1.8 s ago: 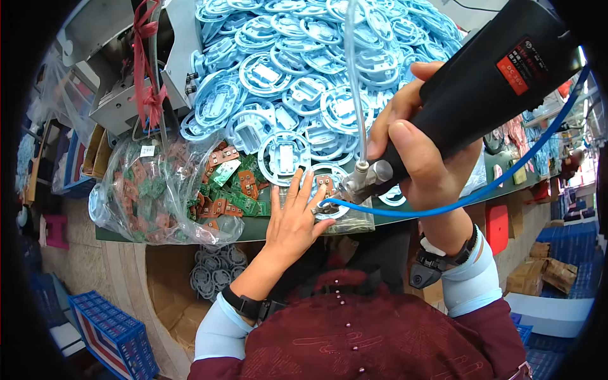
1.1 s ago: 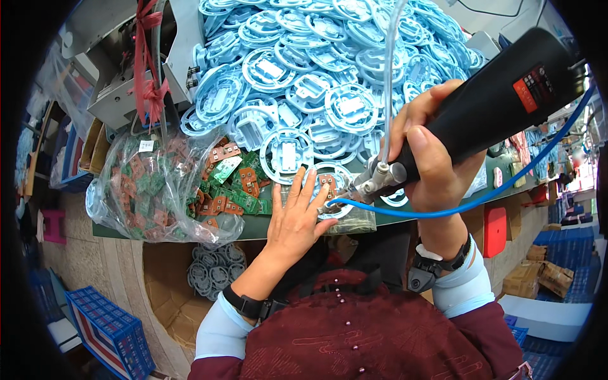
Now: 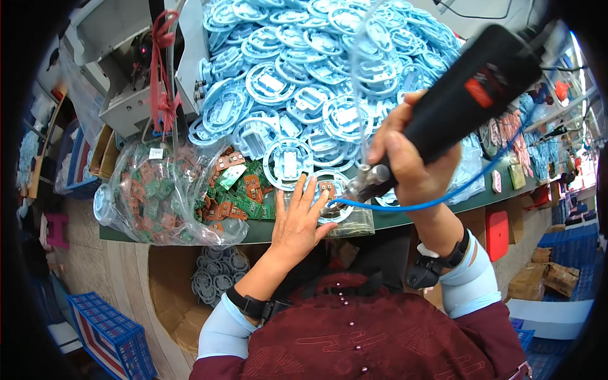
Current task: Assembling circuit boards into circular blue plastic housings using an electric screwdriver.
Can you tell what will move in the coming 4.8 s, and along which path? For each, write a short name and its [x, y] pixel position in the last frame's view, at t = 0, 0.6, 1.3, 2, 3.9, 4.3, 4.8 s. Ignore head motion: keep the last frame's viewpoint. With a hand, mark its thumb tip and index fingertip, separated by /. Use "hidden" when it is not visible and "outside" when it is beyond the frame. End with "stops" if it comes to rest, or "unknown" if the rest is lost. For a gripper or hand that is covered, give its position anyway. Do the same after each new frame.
black electric screwdriver: [451, 109] [447, 64] [448, 49] stops
round blue housing with circuit board and rod: [329, 196] [324, 198] [316, 197] [315, 199] hidden [320, 203] [315, 200]
left hand: [330, 227]/[326, 193] [323, 226]/[319, 194] [316, 226]/[311, 194] [310, 226]/[314, 194] unknown
right hand: [387, 138]/[404, 92] [418, 86]/[431, 78] [444, 123]/[446, 124] [424, 97]/[428, 94] [367, 56]/[372, 48] [443, 60]/[441, 61] [422, 193]/[428, 174]

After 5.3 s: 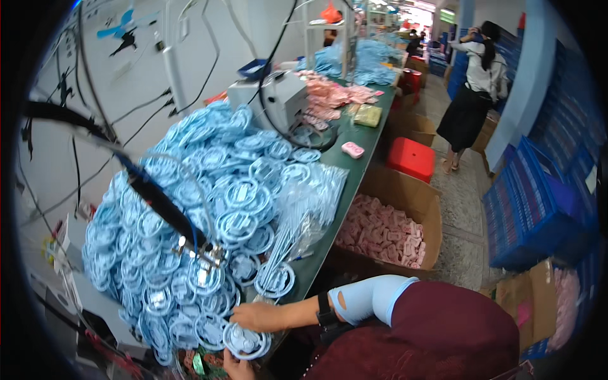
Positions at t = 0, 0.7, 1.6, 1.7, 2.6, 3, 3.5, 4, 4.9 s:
black electric screwdriver: [166, 209] [166, 209] [166, 209] [166, 209] [166, 209] [172, 196] [147, 250] [135, 269] [136, 282]
round blue housing with circuit board and rod: [245, 346] [263, 333] [252, 344] [251, 342] [231, 332] [257, 333] [254, 334] [252, 332] [255, 339]
round blue plastic cover: [247, 338] [253, 327] [251, 340] [251, 338] [235, 333] hidden hidden hidden hidden
left hand: [245, 351]/[235, 341] [249, 343]/[244, 333] [243, 349]/[242, 339] [243, 350]/[241, 342] [230, 350]/[214, 343] [252, 351]/[250, 345] [261, 350]/[243, 344] [252, 342]/[227, 336] [267, 347]/[231, 337]
right hand: [242, 326]/[235, 321] [282, 334]/[237, 316] [280, 344]/[239, 335] [279, 343]/[238, 334] [216, 232]/[213, 200] [179, 215]/[168, 196] [163, 255]/[148, 227] [141, 256]/[128, 224] [153, 309]/[138, 281]

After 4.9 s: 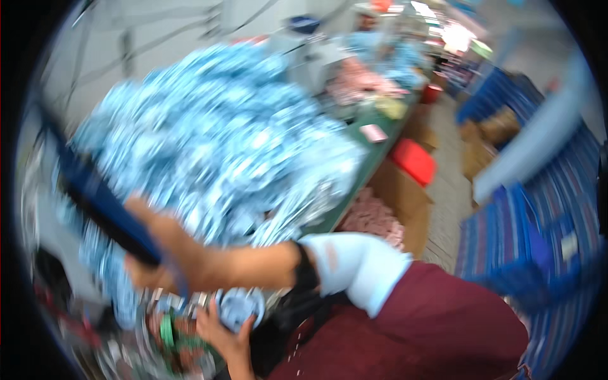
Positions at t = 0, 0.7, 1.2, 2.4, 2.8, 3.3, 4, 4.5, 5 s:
black electric screwdriver: [119, 223] [162, 152] [153, 244] [186, 206] [180, 189] [191, 215] [223, 217] [235, 232] [246, 202]
round blue housing with circuit board and rod: [239, 308] [248, 292] stops
left hand: [250, 319]/[212, 302] [259, 306]/[221, 291] [267, 316]/[223, 303] [260, 315]/[232, 292] [261, 314]/[222, 290] [265, 314]/[228, 296] [264, 309]/[239, 296] [269, 308]/[225, 290] [270, 305]/[224, 288]
right hand: [135, 266]/[120, 221] [136, 230]/[133, 175] [137, 286]/[115, 240] [164, 244]/[163, 201] [144, 222]/[145, 177] [155, 237]/[150, 194] [186, 246]/[173, 200] [197, 261]/[177, 209] [213, 242]/[202, 202]

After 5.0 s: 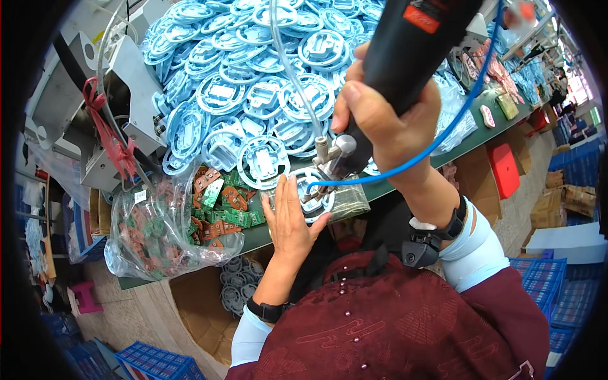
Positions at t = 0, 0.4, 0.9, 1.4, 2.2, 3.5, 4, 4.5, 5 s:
black electric screwdriver: [399, 66] [414, 65] [367, 86] [366, 89] [384, 63] [371, 7] stops
round blue housing with circuit board and rod: [310, 195] [305, 192] [303, 190] [304, 188] [299, 198] [275, 223] [270, 236] [239, 283] hidden
round blue plastic cover: hidden hidden hidden hidden hidden [278, 219] [273, 232] [238, 280] hidden
round blue plastic housing: [263, 162] [263, 162] [263, 162] [263, 162] [263, 162] [263, 162] [263, 162] [260, 163] [291, 165]
left hand: [326, 216]/[292, 178] [321, 212]/[287, 174] [331, 213]/[304, 183] [327, 214]/[294, 175] [329, 215]/[329, 196] [279, 237]/[259, 217] [273, 255]/[256, 233] [236, 290]/[236, 277] [243, 263]/[239, 252]
right hand: [346, 89]/[351, 49] [351, 77]/[351, 17] [311, 122]/[311, 66] [305, 138]/[312, 82] [344, 75]/[348, 31] [319, 213]/[329, 197] [289, 221]/[288, 207] [277, 185]/[256, 141] [321, 177]/[312, 164]

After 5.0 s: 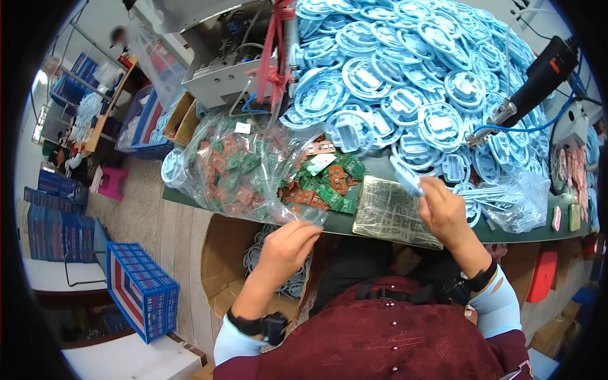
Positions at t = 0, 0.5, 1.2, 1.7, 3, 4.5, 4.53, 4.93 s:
round blue plastic housing: [408, 177] [419, 208] [429, 199] [408, 209] [393, 209] [408, 211] stops
small brown circuit board: hidden [346, 184] [374, 208] [385, 208] [382, 209] [398, 212] stops
left hand: [312, 237]/[315, 225] [341, 198]/[340, 193] [368, 213]/[374, 205] [381, 214]/[387, 206] [373, 221]/[384, 203] [397, 239]/[397, 206] [397, 239]/[398, 207] [397, 242]/[401, 210]
right hand: [422, 200]/[423, 185] [427, 238]/[427, 223] [430, 235]/[429, 218] [422, 229]/[421, 217] [450, 207]/[453, 203] [442, 223]/[441, 218] stops

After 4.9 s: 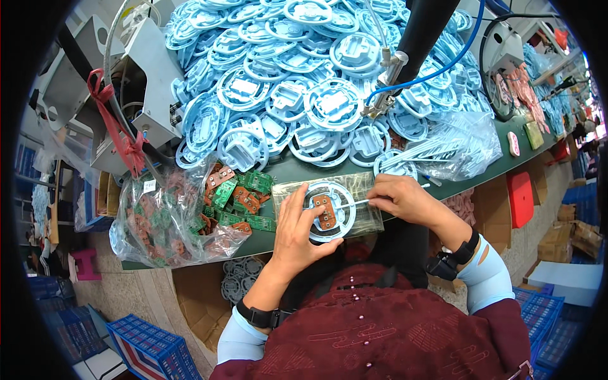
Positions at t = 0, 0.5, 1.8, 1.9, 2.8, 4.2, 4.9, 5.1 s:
black electric screwdriver: [423, 33] [423, 33] [469, 64] [462, 66] [324, 62] [348, 61] [424, 85] [420, 83]
left hand: [334, 239]/[323, 208] [336, 239]/[326, 206] [326, 219]/[322, 205] [326, 219]/[322, 209] [318, 215]/[317, 204] [323, 221]/[323, 207] [328, 230]/[326, 203] [330, 229]/[325, 206]
right hand: [373, 204]/[372, 198] [377, 191]/[376, 183] [383, 97]/[384, 18] [368, 109]/[370, 31] [333, 119]/[355, 64] [301, 94]/[308, 45] [346, 139]/[354, 60] [344, 138]/[351, 62]

